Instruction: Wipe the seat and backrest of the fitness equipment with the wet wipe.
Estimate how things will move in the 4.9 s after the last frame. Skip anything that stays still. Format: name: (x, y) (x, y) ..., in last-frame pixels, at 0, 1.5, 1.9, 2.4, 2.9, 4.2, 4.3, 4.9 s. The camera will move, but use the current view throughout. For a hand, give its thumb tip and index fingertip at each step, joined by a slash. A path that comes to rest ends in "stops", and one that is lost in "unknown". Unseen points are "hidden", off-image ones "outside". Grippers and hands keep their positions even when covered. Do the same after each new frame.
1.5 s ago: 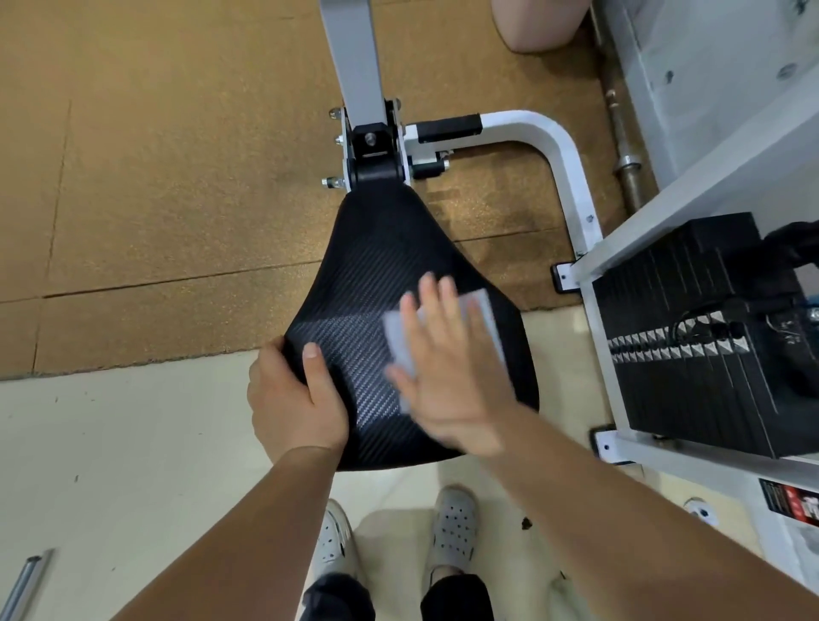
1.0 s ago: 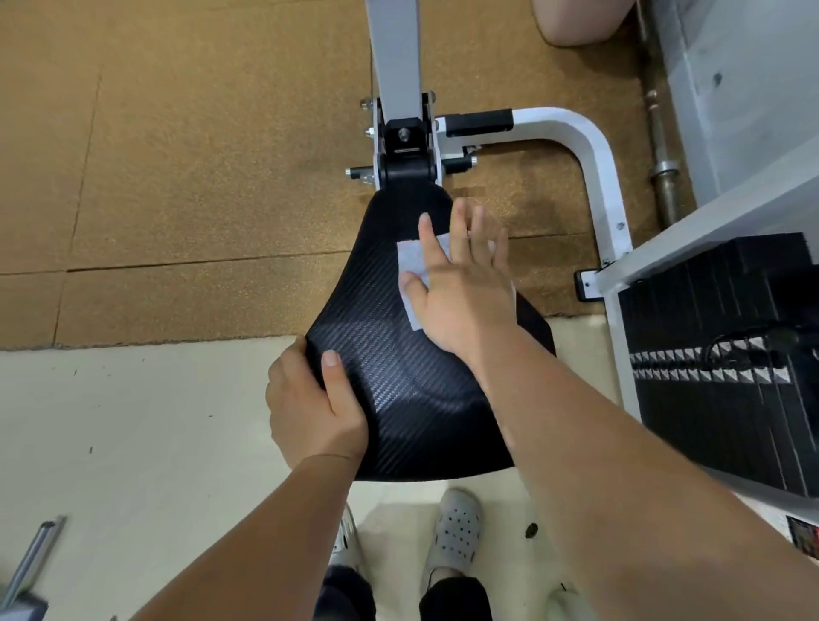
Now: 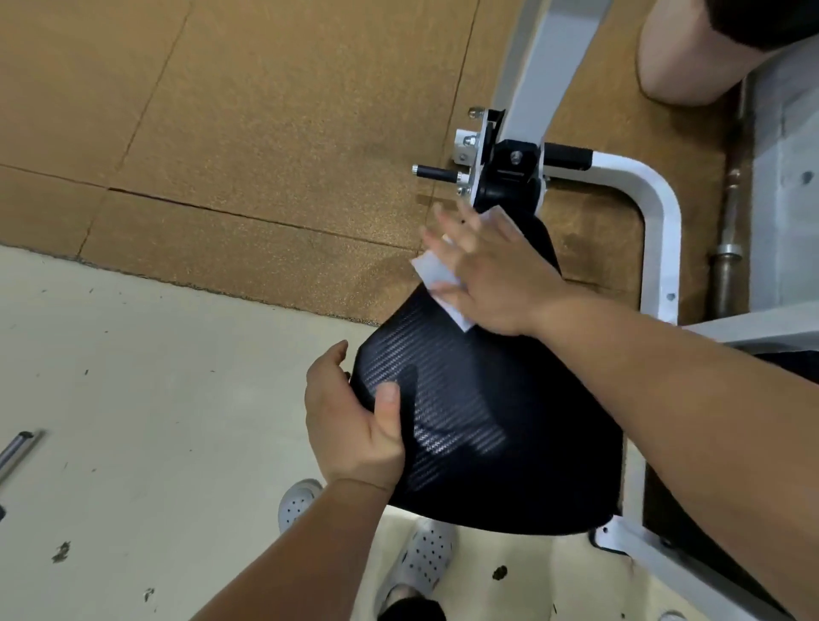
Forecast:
white wet wipe: (463, 265) (508, 484) (683, 514) (556, 212) (569, 81) (574, 27) (562, 28) (541, 48)
left hand: (383, 370)/(345, 342) (465, 462)/(466, 474) (581, 457)/(632, 457) (502, 156)/(525, 153) (505, 71)/(511, 68) (539, 82)/(536, 95) (536, 85)/(533, 99) (483, 98)/(510, 93)
right hand: (435, 282)/(428, 226) (556, 503)/(554, 511) (815, 577)/(809, 478) (594, 236)/(605, 271) (620, 63)/(656, 36) outside outside (550, 124)/(541, 21)

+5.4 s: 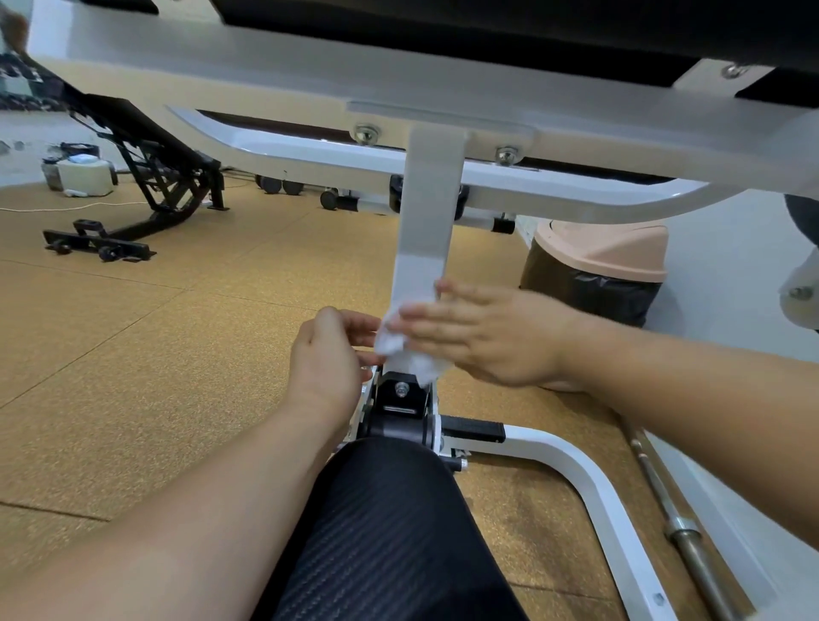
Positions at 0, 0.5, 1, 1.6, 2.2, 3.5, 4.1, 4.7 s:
white wet wipe: (409, 341) (406, 286) (429, 219) (422, 233) (449, 318) outside outside outside
left hand: (339, 321)/(383, 326) (335, 313)/(387, 329) (332, 310)/(391, 329) (327, 307)/(388, 330) (313, 298)/(359, 308) outside outside outside
right hand: (447, 353)/(399, 321) (462, 294)/(401, 269) (480, 237)/(415, 198) (464, 262)/(413, 217) (496, 340)/(443, 296) outside outside outside

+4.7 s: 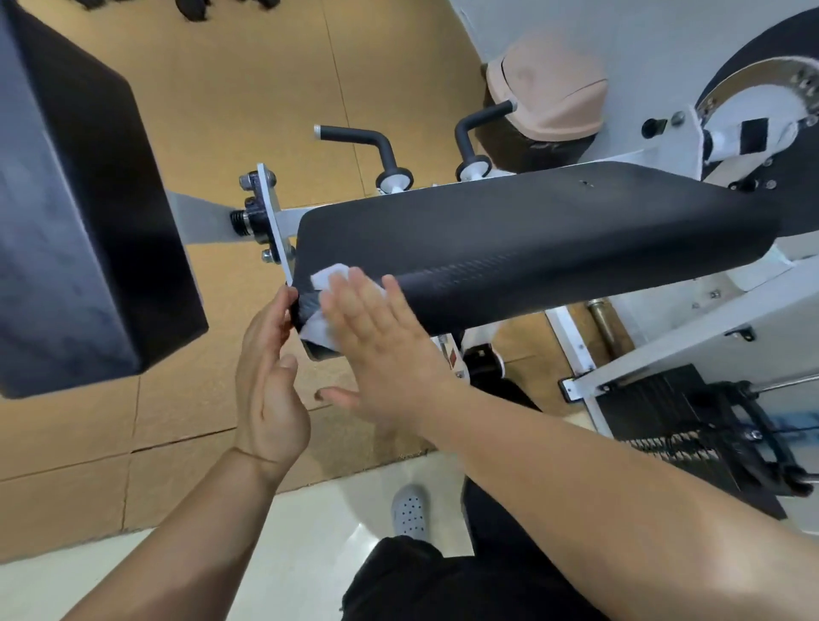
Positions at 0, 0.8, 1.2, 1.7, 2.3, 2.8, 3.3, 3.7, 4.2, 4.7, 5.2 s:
white wet wipe: (333, 305) (320, 319) (534, 263) (729, 223) (739, 218) (743, 229) (744, 241) (739, 246) (772, 229) (735, 231) (699, 222)
left hand: (292, 340)/(290, 287) (289, 349)/(290, 294) (438, 338)/(420, 272) (647, 241)/(614, 199) (631, 254)/(595, 214) (634, 259)/(601, 214) (641, 256)/(626, 214) (693, 233)/(669, 200) (762, 228)/(731, 191) (757, 229)/(718, 196) (757, 229)/(719, 196)
right hand: (321, 382)/(333, 285) (335, 390)/(325, 315) (494, 317)/(537, 239) (688, 254)/(730, 206) (699, 235)/(752, 204) (712, 228)/(765, 225) (730, 219)/(757, 248) (695, 247)/(736, 245) (769, 243)/(771, 226) (709, 230)/(725, 218) (687, 229)/(691, 216)

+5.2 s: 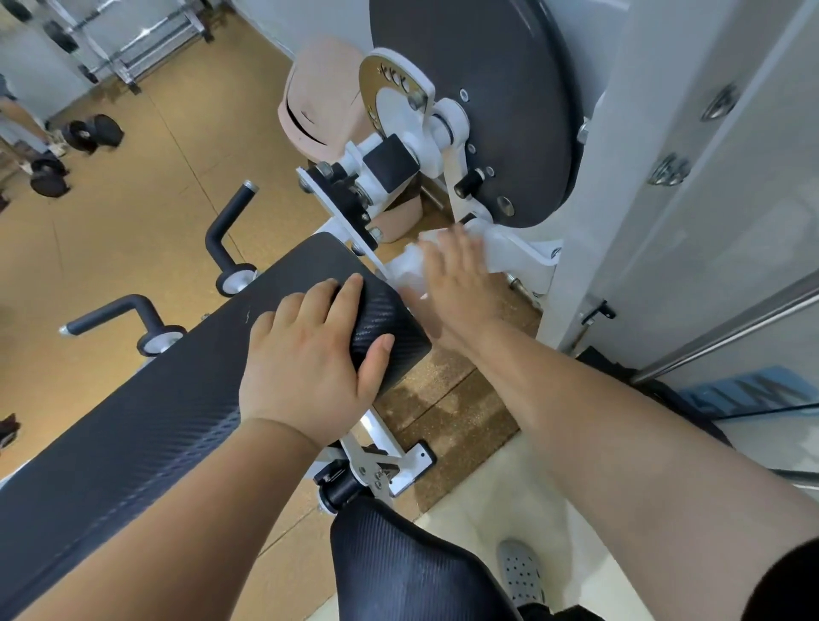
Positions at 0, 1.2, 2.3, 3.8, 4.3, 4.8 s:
white wet wipe: (429, 260) (434, 248) (463, 241) outside outside outside
left hand: (382, 330)/(349, 286) (383, 331)/(350, 284) (380, 329)/(348, 280) outside outside outside
right hand: (413, 280)/(422, 253) (426, 295)/(436, 243) (466, 301)/(461, 232) outside outside outside

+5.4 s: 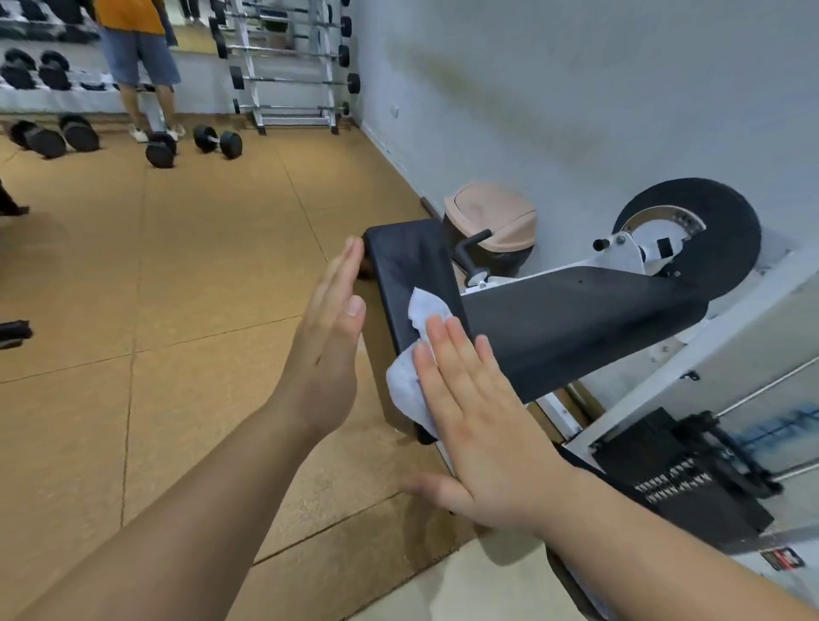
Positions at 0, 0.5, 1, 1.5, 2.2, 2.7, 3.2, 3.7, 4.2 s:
white wet wipe: (420, 359) (432, 375) (494, 341) (469, 325) (496, 410) (440, 449) (474, 457) (452, 460) (461, 431)
left hand: (357, 293)/(358, 243) (389, 267)/(372, 225) (452, 228)/(433, 216) (447, 215)/(432, 210) (468, 251)/(465, 231) (428, 407)/(454, 369) (429, 420)/(465, 372) (430, 439)/(464, 376) (384, 355)/(439, 329)
right hand: (396, 457)/(424, 339) (415, 476)/(433, 352) (548, 376)/(469, 312) (481, 354)/(430, 295) (516, 425)/(477, 433) (398, 439)/(448, 416) (399, 483)/(458, 426) (418, 485)/(449, 412) (316, 420)/(441, 425)

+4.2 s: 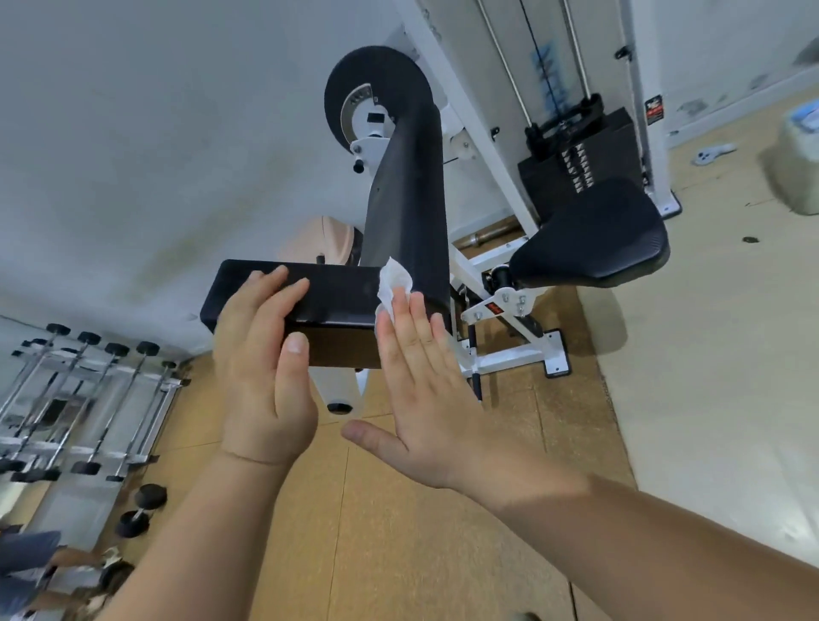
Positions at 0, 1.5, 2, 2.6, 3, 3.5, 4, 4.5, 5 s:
white wet wipe: (394, 289) (339, 341) (383, 356) (256, 334) (170, 302) (219, 257) (204, 260) (323, 360) (335, 367)
left hand: (290, 324)/(299, 279) (176, 323)/(214, 284) (181, 316)/(195, 298) (173, 323)/(204, 293) (205, 312)/(227, 283) (206, 316)/(241, 290) (221, 314)/(237, 294) (310, 375)/(337, 351) (319, 382)/(341, 348)
right hand: (343, 414)/(389, 307) (278, 344)/(359, 326) (319, 344)/(418, 329) (202, 359)/(287, 319) (174, 352)/(211, 303) (237, 322)/(232, 263) (230, 322)/(220, 266) (308, 401)/(323, 367) (318, 404)/(335, 372)

